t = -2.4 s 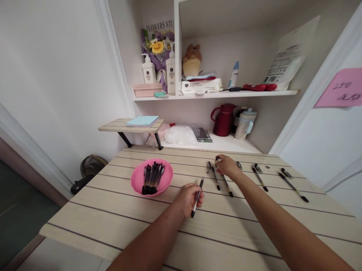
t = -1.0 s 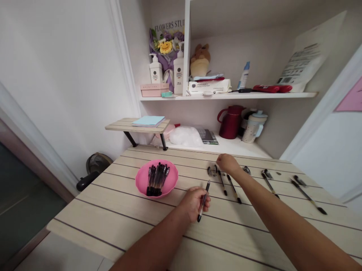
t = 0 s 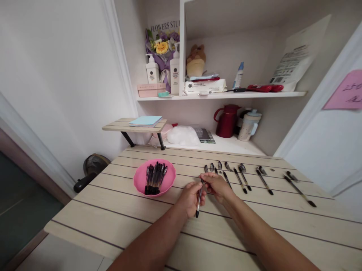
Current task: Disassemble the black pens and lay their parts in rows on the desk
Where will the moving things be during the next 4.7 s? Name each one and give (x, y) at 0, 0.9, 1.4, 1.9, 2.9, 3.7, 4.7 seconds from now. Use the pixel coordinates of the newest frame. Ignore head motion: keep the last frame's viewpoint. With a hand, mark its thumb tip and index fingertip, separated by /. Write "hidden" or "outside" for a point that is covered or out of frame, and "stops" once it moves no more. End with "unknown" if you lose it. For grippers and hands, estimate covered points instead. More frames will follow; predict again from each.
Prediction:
right hand: (201, 175)/(202, 178) (205, 170)/(204, 172) (205, 167)/(204, 168) (198, 177)/(199, 179) (197, 179)/(201, 183) (208, 165)/(209, 168) (210, 177)/(213, 187)

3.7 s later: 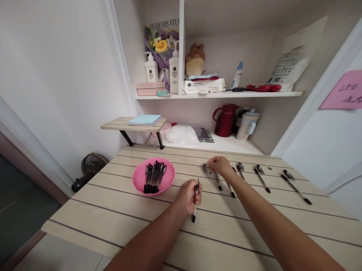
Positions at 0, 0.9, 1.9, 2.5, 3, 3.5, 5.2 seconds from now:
black pen with clear barrel: (196, 202) (198, 200) (207, 183) (208, 181) (212, 186) stops
left hand: (198, 183)/(200, 185) (197, 180)/(198, 182) (202, 184)/(200, 180) (203, 186)/(201, 181) (198, 181)/(198, 177) unknown
right hand: (207, 164)/(208, 167) (208, 176)/(212, 186) (213, 192)/(212, 195) (208, 189)/(212, 191) (204, 209)/(206, 213) (204, 212)/(207, 217) unknown

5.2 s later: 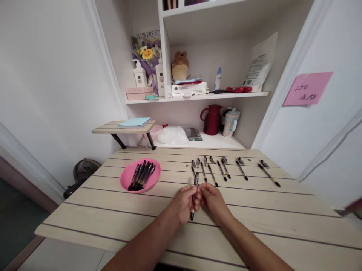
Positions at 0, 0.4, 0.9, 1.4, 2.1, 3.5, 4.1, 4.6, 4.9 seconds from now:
black pen with clear barrel: (194, 198) (200, 204) (199, 206) (199, 206) (198, 208) (185, 194) (184, 191) (183, 196) (183, 194)
clear and black pen cap: (196, 179) (204, 186) (204, 188) (207, 186) (216, 180) hidden (180, 161) stops
left hand: (199, 188)/(199, 193) (205, 199)/(203, 199) (203, 196)/(205, 199) (202, 197)/(204, 200) (202, 196)/(204, 199) (183, 180)/(186, 183) (185, 178)/(186, 181) (187, 184)/(187, 185) (185, 183)/(187, 184)

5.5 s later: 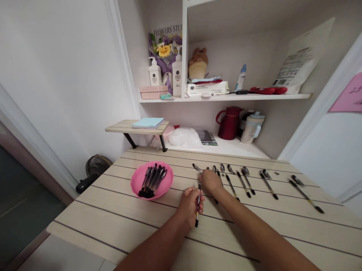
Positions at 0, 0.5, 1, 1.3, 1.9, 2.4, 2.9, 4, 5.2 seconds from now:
black pen with clear barrel: (198, 205) (198, 202) (201, 194) (205, 191) (205, 187) (204, 184) (202, 178) (205, 183) (205, 183)
left hand: (201, 192)/(200, 193) (199, 189)/(198, 190) (196, 185)/(196, 185) (193, 184)/(195, 184) (193, 184)/(195, 184) (194, 184)/(195, 185) (194, 185)/(195, 185) (195, 185)/(196, 186) (149, 178)/(149, 177)
right hand: (201, 179)/(202, 179) (205, 173)/(208, 182) (202, 199)/(204, 202) (206, 195)/(206, 194) (204, 191)/(205, 192) (205, 188)/(205, 191) (206, 187)/(205, 187) (215, 189)/(214, 192) (205, 215)/(204, 217)

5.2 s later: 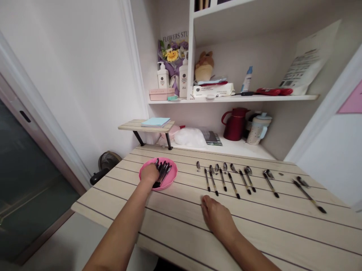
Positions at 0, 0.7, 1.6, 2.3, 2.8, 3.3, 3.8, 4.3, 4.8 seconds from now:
black pen with clear barrel: hidden (216, 199) (211, 203) (207, 205) (208, 202) (209, 201) (211, 202) stops
clear and black pen cap: hidden (222, 191) (226, 186) (224, 188) (225, 187) (245, 185) (322, 216) (329, 216) (338, 218)
left hand: (156, 171)/(156, 170) (217, 202)/(219, 201) (215, 197)/(219, 204) (213, 195)/(216, 201) (213, 195)/(215, 201) (214, 197)/(215, 201) (217, 198)/(217, 202) stops
right hand: (206, 206)/(205, 208) (227, 182)/(221, 186) (232, 181)/(227, 180) (216, 187)/(216, 191) (219, 185)/(217, 188) (235, 184)/(235, 183) (311, 216)/(313, 220) (318, 217)/(321, 219) (343, 226)/(333, 216)

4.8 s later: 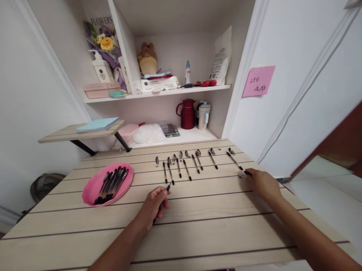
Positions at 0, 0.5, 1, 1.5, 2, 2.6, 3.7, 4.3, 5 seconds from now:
black pen with clear barrel: (163, 199) (199, 211) (220, 208) (236, 206) (259, 196) (256, 193) hidden hidden (254, 194)
clear and black pen cap: (247, 173) (245, 176) (249, 178) (248, 179) (248, 179) (248, 179) (246, 176) (246, 178) (245, 180)
left hand: (168, 191)/(170, 194) (203, 197)/(204, 198) (216, 194)/(215, 192) (229, 189)/(226, 190) (232, 203)/(229, 198) (226, 230)/(229, 223) (225, 229)/(228, 222) (226, 230)/(229, 224) (156, 183)/(159, 179)
right hand: (249, 178)/(246, 173) (243, 178)/(244, 177) (254, 182)/(254, 177) (238, 211)/(240, 215) (259, 201)/(260, 201) (257, 196)/(260, 199) (250, 181)/(253, 180) (241, 174)/(241, 178) (196, 199)/(198, 207)

